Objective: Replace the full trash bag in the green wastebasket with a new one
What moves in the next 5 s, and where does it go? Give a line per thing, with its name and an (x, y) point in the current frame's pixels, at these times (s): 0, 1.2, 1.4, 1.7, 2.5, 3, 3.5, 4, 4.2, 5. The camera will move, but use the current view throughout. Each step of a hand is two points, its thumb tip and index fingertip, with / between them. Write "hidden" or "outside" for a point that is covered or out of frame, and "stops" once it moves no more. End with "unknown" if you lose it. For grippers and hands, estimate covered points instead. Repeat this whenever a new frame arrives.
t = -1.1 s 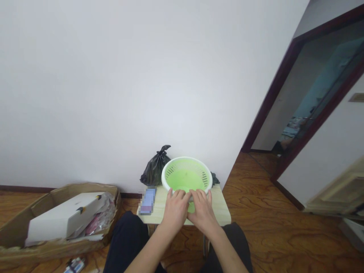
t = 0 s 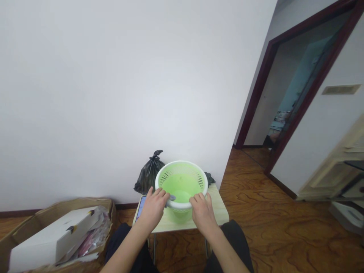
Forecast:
small blue-gray cloth: (171, 198) (163, 188) (163, 184) (164, 177) (180, 167) (196, 163) (209, 182) (205, 181) (208, 195) (211, 202)
left hand: (158, 202)/(169, 200) (159, 185)/(160, 187) (158, 182)/(159, 182) (158, 174)/(159, 173) (176, 164)/(178, 162) (196, 171)/(200, 171) (202, 189)/(210, 192) (198, 187)/(205, 181) (208, 201)/(212, 193) (180, 214)/(183, 205)
right hand: (195, 204)/(191, 206) (196, 206)/(191, 207) (196, 206)/(191, 207) (195, 206)/(191, 207) (194, 207)/(190, 208) (194, 206)/(190, 207) (195, 207)/(186, 194) (211, 201)/(208, 197) (213, 198)/(210, 191) (209, 202)/(209, 198)

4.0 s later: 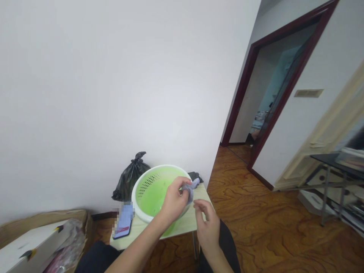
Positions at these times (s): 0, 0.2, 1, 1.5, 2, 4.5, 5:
small blue-gray cloth: (191, 187) (196, 203) (199, 206) (193, 213) hidden (184, 219) (184, 219)
left hand: (185, 193)/(191, 186) (195, 209)/(199, 200) (164, 225)/(168, 214) stops
right hand: (199, 208)/(195, 203) (200, 205)/(197, 197) (197, 206)/(197, 200) (194, 215)/(191, 210) (186, 219)/(185, 211) (201, 185)/(201, 185) (195, 181)/(199, 178)

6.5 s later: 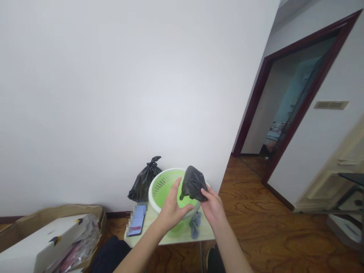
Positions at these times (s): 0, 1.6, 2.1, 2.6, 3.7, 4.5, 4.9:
empty black trash bag: (193, 184) (182, 215) (186, 214) (183, 208) (184, 208) (180, 202) (176, 206)
left hand: (190, 203)/(179, 178) (177, 250)/(179, 253) unknown
right hand: (201, 189)/(201, 182) (187, 211)/(186, 208) (189, 207)/(188, 204) (188, 201)/(187, 198) (188, 202)/(188, 198) (184, 206)/(181, 199) (185, 207)/(184, 202)

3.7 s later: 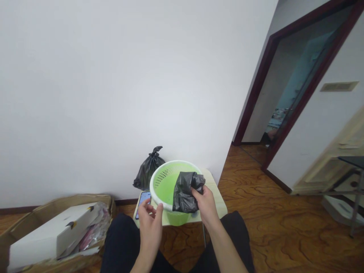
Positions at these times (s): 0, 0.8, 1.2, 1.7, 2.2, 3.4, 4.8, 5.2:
empty black trash bag: (187, 191) (183, 186) (179, 189) (181, 190) (181, 192) (179, 205) (169, 209) (172, 209)
left hand: (161, 203)/(153, 199) (189, 198)/(179, 184) (175, 190)/(175, 184) (166, 194)/(166, 190) (169, 195)/(167, 190) (161, 191)/(160, 186) (160, 185)/(160, 182) (156, 183)/(155, 182)
right hand: (190, 186)/(190, 182) (187, 189)/(184, 183) (188, 189)/(187, 186) (205, 183)/(204, 182) (195, 192)/(209, 174) (201, 180)/(198, 179) (195, 192)/(198, 181) (198, 192)/(200, 181)

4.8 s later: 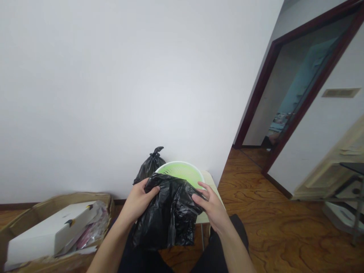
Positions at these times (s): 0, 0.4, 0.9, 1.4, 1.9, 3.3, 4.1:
empty black trash bag: (169, 210) (172, 210) (182, 204) (179, 210) (178, 211) (186, 177) (195, 159)
left hand: (161, 186)/(161, 183) (157, 184)/(155, 183) (178, 220)/(174, 202) (165, 206)/(169, 202) (167, 190)/(171, 186) (148, 175)/(147, 174) (184, 183)/(183, 169)
right hand: (195, 194)/(198, 183) (198, 194)/(201, 183) (204, 193)/(207, 189) (200, 201)/(204, 193) (188, 198)/(184, 171) (222, 156)/(221, 156) (217, 149)/(217, 151)

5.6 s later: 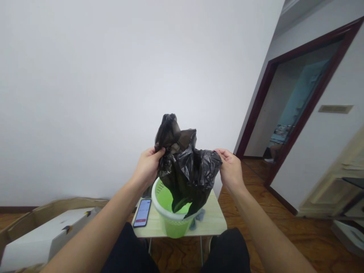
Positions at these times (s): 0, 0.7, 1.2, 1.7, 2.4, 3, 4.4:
empty black trash bag: (187, 167) (191, 167) (192, 183) (187, 189) (205, 171) (193, 157) (193, 192)
left hand: (168, 148)/(167, 148) (153, 128)/(155, 135) (171, 130)/(166, 140) (189, 133)/(184, 136) (198, 180)/(206, 221) (163, 139)/(161, 135) unknown
right hand: (217, 150)/(214, 152) (231, 151)/(229, 151) (199, 156)/(198, 159) (195, 137)/(195, 141) (218, 126)/(220, 127) (234, 139)/(239, 138) (229, 191)/(224, 191)

